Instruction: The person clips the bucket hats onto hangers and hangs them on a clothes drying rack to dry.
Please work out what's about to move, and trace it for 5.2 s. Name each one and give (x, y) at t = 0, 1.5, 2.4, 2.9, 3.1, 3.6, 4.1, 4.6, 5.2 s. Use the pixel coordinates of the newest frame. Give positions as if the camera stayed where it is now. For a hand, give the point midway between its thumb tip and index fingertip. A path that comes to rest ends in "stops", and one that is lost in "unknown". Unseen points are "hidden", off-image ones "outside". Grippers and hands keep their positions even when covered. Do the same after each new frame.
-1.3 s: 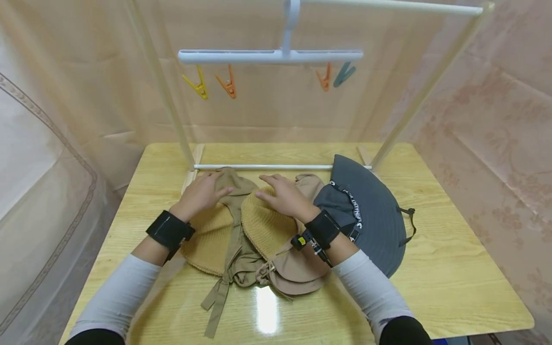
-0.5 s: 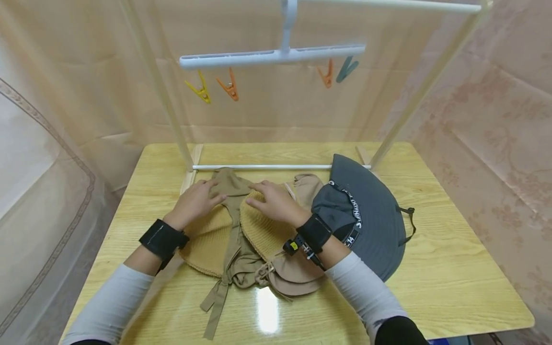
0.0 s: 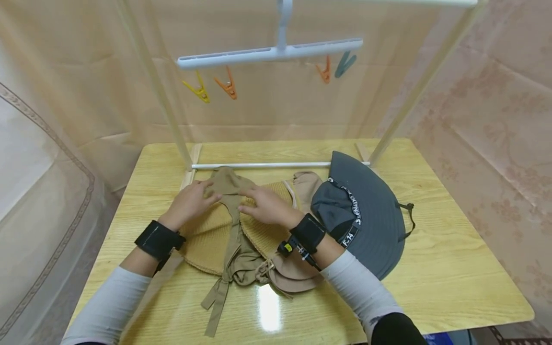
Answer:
straw hat with khaki fabric and ribbon: (220, 228) (214, 234) stops
left hand: (218, 188) (204, 203) (203, 210) (204, 214) stops
right hand: (239, 200) (220, 223) (217, 230) (217, 225) (218, 225) (221, 227) stops

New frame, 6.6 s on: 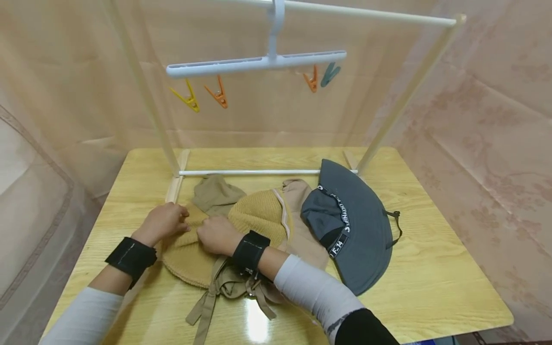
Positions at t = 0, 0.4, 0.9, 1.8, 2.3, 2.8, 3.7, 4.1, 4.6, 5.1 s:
straw hat with khaki fabric and ribbon: (198, 246) (199, 246) (198, 246) (197, 243) (195, 240) (198, 238) (195, 230) (195, 228) (194, 223) (194, 217)
left hand: (189, 223) (190, 223) (189, 220) (185, 209) (181, 201) (176, 190) (170, 178) (172, 180) stops
right hand: (207, 237) (208, 238) (206, 232) (204, 229) (201, 225) (204, 220) (206, 210) (206, 208) (207, 206) (210, 201)

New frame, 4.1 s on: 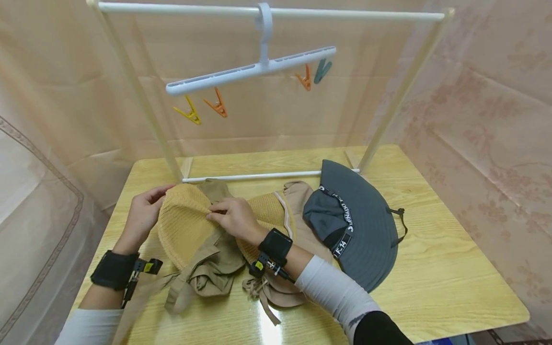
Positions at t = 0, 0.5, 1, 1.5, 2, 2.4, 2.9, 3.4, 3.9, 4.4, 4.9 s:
straw hat with khaki fabric and ribbon: (198, 234) (196, 228) (195, 223) (196, 223) (196, 224) (197, 222) (198, 214) (201, 213) (204, 207) (204, 201) (212, 193)
left hand: (174, 188) (177, 189) (175, 189) (178, 192) (187, 195) (189, 196) (187, 189) (192, 186) (195, 180) (197, 175) (206, 167)
right hand: (207, 214) (208, 212) (210, 207) (211, 206) (211, 207) (210, 207) (211, 202) (212, 198) (214, 191) (214, 189) (224, 182)

